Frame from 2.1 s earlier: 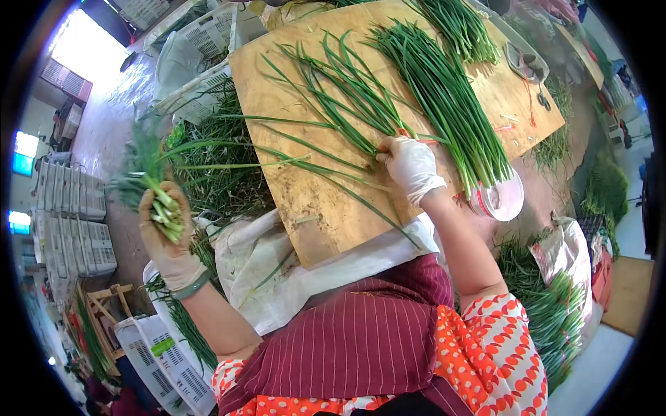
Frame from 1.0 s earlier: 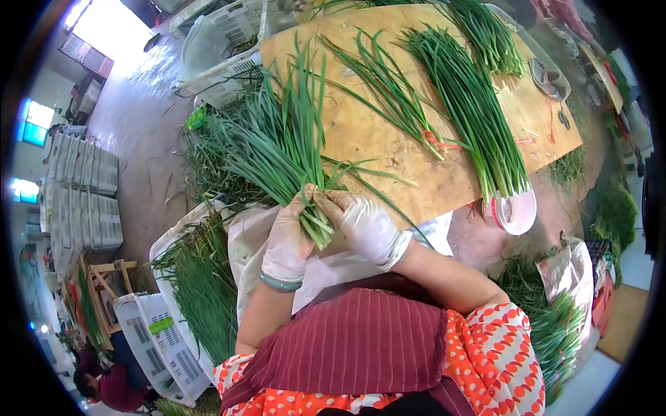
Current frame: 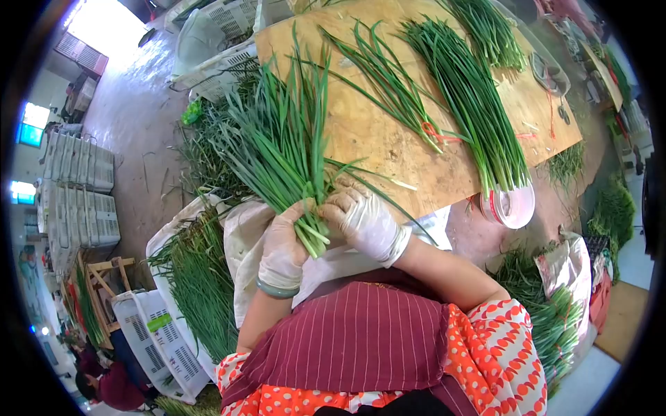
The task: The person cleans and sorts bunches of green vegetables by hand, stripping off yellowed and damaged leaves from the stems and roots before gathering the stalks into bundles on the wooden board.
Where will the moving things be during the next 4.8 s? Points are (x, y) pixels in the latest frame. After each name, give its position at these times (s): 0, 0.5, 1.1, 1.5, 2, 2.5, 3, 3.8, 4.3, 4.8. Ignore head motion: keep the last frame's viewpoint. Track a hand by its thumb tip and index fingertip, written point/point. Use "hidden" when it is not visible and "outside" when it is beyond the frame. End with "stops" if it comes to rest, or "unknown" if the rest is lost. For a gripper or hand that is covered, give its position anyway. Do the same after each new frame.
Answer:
large bunch of green chives: (289, 166) (204, 167) (186, 181) (209, 168) (210, 162) (177, 165) (137, 153) (155, 153) (138, 54) (329, 103)
small handful of chive stalks: (393, 88) (393, 88) (344, 89) (331, 96) (311, 81) (275, 79) (216, 111) (267, 57) outside (375, 98)
left hand: (304, 202)/(310, 195) (190, 187)/(204, 174) (180, 197)/(187, 188) (204, 184)/(212, 179) (216, 195)/(214, 184) (158, 210)/(155, 183) (147, 168)/(153, 168) (164, 180)/(170, 180) (145, 44)/(159, 44) (359, 145)/(341, 126)
right hand: (336, 225)/(324, 210) (350, 159)/(351, 148) (385, 101)/(388, 96) (375, 118)/(373, 117) (354, 97)/(354, 93) (295, 114)/(303, 104) (222, 123)/(221, 133) (263, 76)/(272, 78) outside/(249, 6) (377, 141)/(382, 140)

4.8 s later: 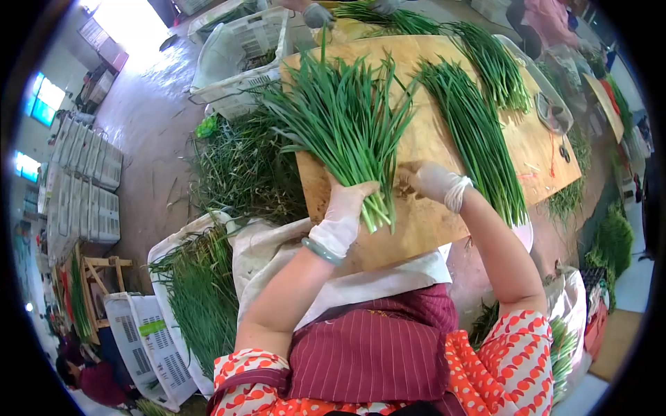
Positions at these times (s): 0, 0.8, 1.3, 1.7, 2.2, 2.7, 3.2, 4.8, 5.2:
large bunch of green chives: (351, 140) (343, 164) (340, 167) (341, 166) (343, 160) (332, 153) (335, 166) (339, 164) (332, 158)
left hand: (375, 183)/(359, 164) (331, 159)/(335, 166) (340, 172)/(330, 158) (331, 176)/(324, 164) (331, 177)/(323, 163) (327, 176)/(324, 165) (321, 177)/(325, 173) (323, 165)/(324, 162) (316, 172)/(318, 168)
right hand: (392, 180)/(395, 178) (347, 171)/(363, 153) (370, 182)/(380, 158) (393, 226)/(397, 209) (404, 218)/(401, 202) (358, 220)/(339, 201) (369, 156)/(364, 152) (319, 36)/(339, 30) (337, 173)/(350, 164)

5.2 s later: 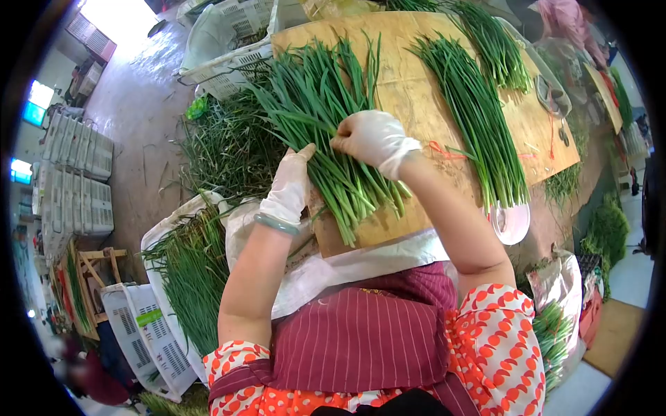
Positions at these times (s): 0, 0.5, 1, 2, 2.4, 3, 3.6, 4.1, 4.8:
large bunch of green chives: (328, 130) (323, 132) (286, 78) (306, 54) (317, 121) (299, 119) (228, 152) (207, 172) (216, 170)
left hand: (311, 144)/(312, 141) (310, 124)/(326, 134) (295, 95)/(278, 71) (309, 58)/(308, 59) (312, 126)/(318, 126) (302, 104)/(311, 107) (204, 140)/(221, 107) (185, 163)/(200, 127) (204, 158)/(209, 146)
right hand: (334, 145)/(346, 136) (316, 166)/(344, 138) (289, 134)/(309, 70) (309, 102)/(327, 64) (321, 144)/(332, 130) (311, 172)/(322, 131) (346, 251)/(348, 229) (285, 167)/(273, 141) (411, 295)/(391, 292)

